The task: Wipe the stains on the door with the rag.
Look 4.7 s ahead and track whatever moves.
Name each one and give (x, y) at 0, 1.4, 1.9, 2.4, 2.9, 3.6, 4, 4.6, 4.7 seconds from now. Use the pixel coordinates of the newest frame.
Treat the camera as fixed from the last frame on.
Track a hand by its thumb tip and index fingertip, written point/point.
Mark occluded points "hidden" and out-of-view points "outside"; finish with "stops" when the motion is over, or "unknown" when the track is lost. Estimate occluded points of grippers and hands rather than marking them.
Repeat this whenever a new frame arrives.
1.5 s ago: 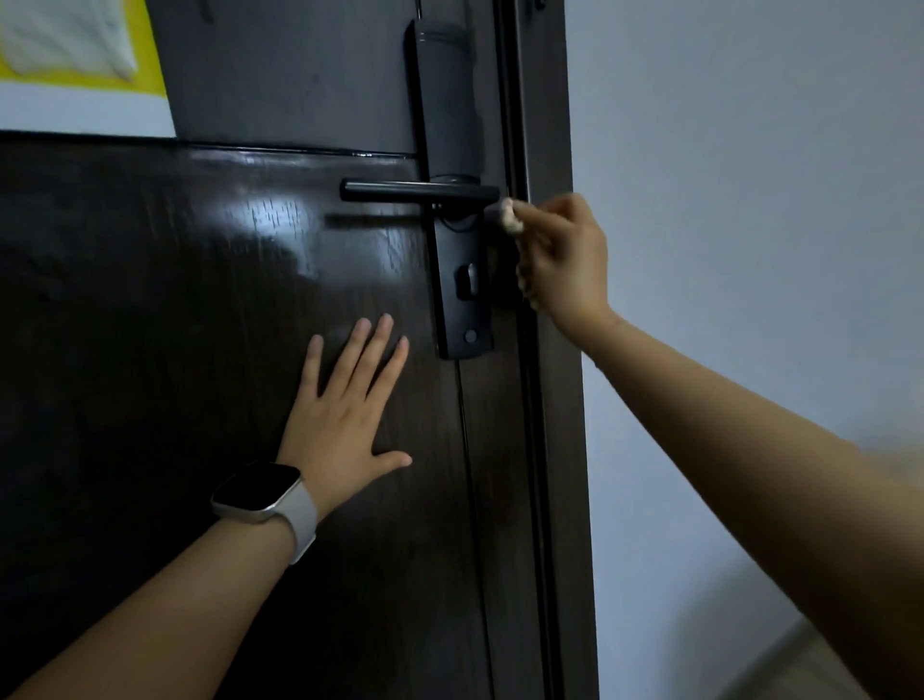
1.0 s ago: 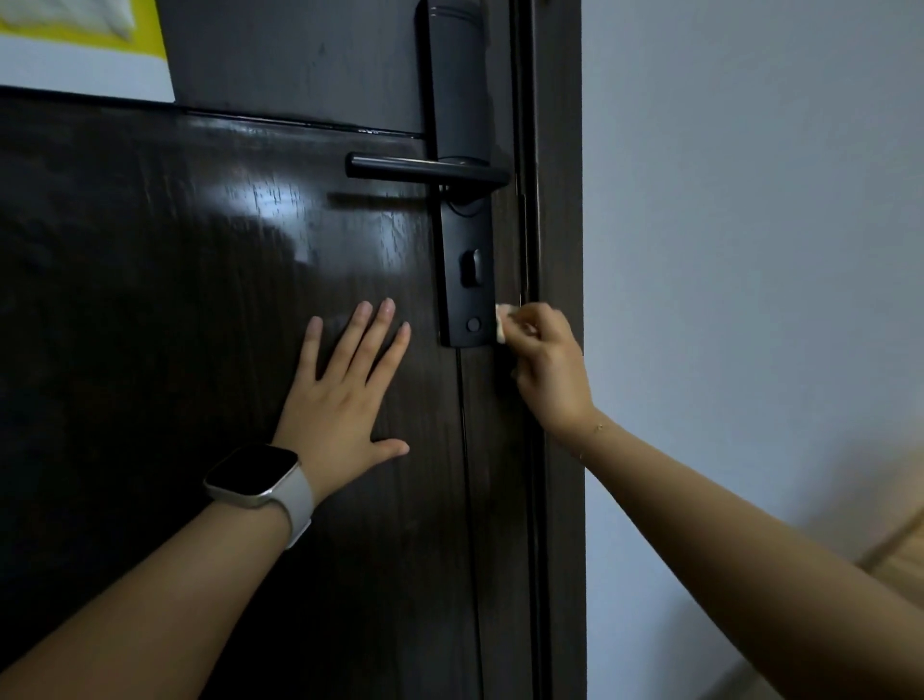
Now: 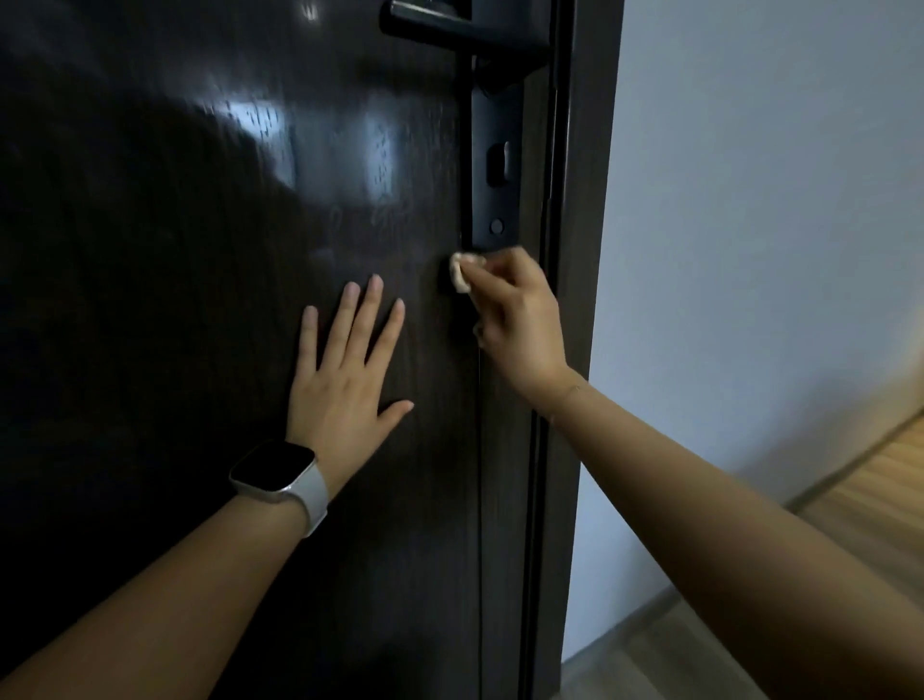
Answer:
checkered beige rag: (463, 273) hidden (453, 582) (460, 663) (436, 655) (404, 648) (397, 646) (389, 654) (368, 684)
left hand: (403, 398)/(389, 295) (408, 581)/(417, 528) (408, 578)/(419, 529) (408, 577)/(419, 528) (397, 579)/(419, 531) (399, 581)/(420, 533) (399, 582)/(420, 533) (329, 642)/(355, 577) (328, 641)/(357, 577)

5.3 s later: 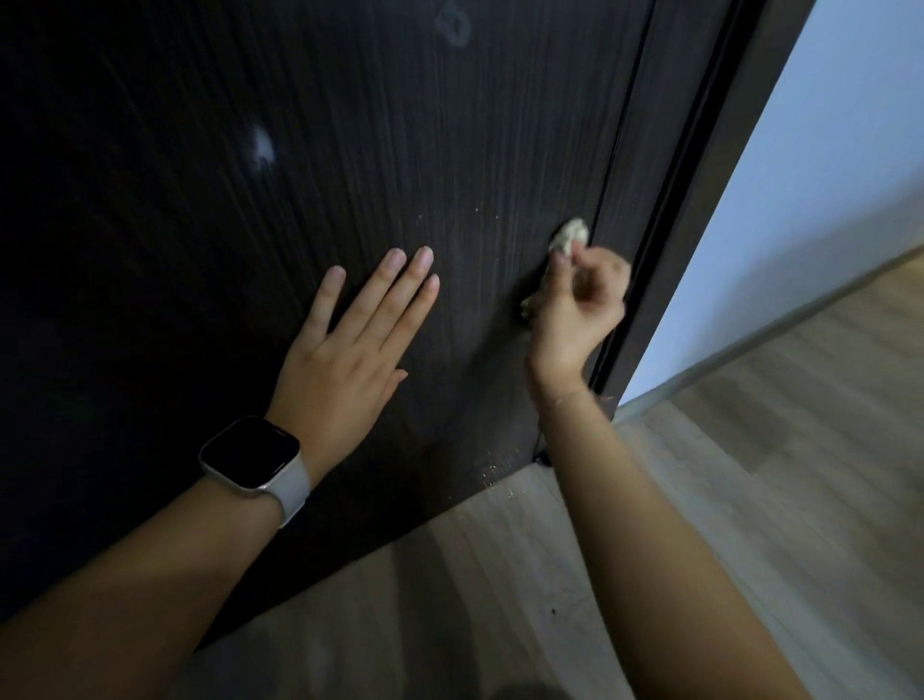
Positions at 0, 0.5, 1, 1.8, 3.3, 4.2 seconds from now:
checkered beige rag: (564, 245) (517, 296) (360, 238) (374, 247) (542, 262) (373, 343)
left hand: (400, 359)/(429, 274) (399, 359)/(420, 267) (297, 352)/(245, 221) (219, 406)/(122, 286) (339, 385)/(314, 271) (268, 426)/(215, 321)
right hand: (559, 259)/(561, 255) (528, 308)/(526, 306) (375, 252)/(359, 227) (392, 267)/(378, 255) (547, 263)/(551, 260) (401, 353)/(373, 329)

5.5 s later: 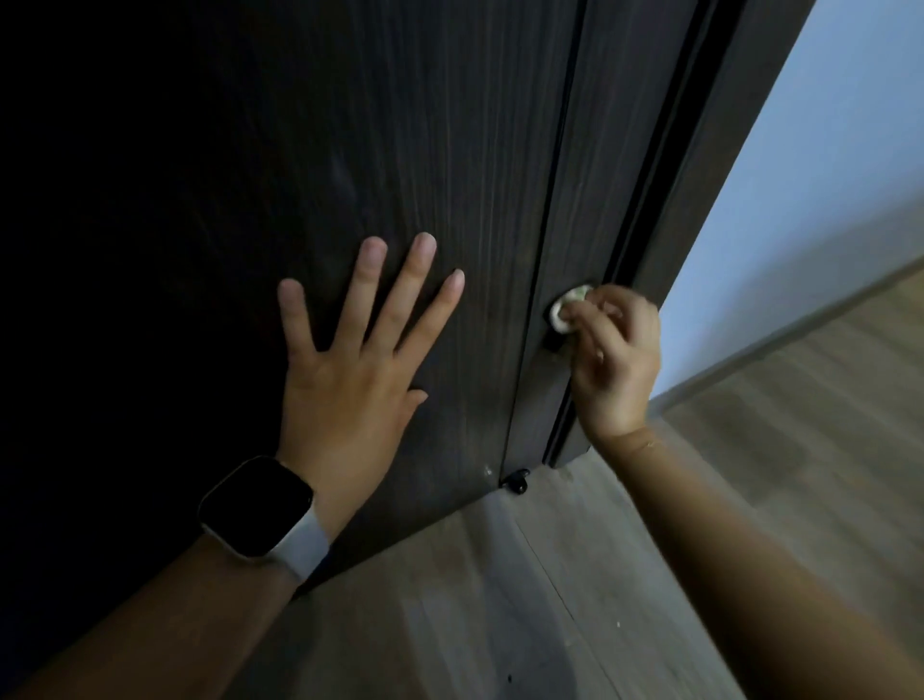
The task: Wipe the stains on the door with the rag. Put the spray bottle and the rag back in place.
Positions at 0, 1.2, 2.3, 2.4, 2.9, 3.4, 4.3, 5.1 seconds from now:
checkered beige rag: (569, 310) (519, 460) (72, 510) (72, 557) outside outside outside hidden
left hand: (414, 384)/(445, 269) (408, 378)/(445, 272) outside outside outside outside outside unknown
right hand: (591, 327)/(573, 303) (535, 453)/(526, 445) (114, 522)/(50, 500) (118, 564)/(37, 551) outside outside outside unknown

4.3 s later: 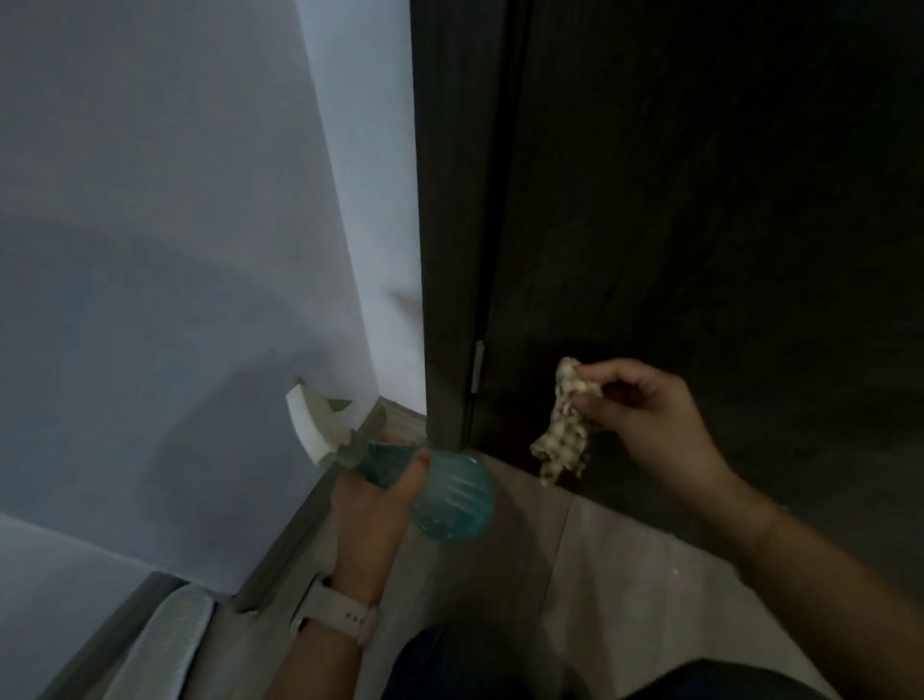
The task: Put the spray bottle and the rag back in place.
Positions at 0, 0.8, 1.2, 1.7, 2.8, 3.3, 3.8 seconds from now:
checkered beige rag: (566, 423) outside hidden hidden hidden hidden hidden
teal spray bottle: (411, 473) outside hidden hidden hidden hidden hidden
right hand: (572, 399)/(569, 375) outside unknown

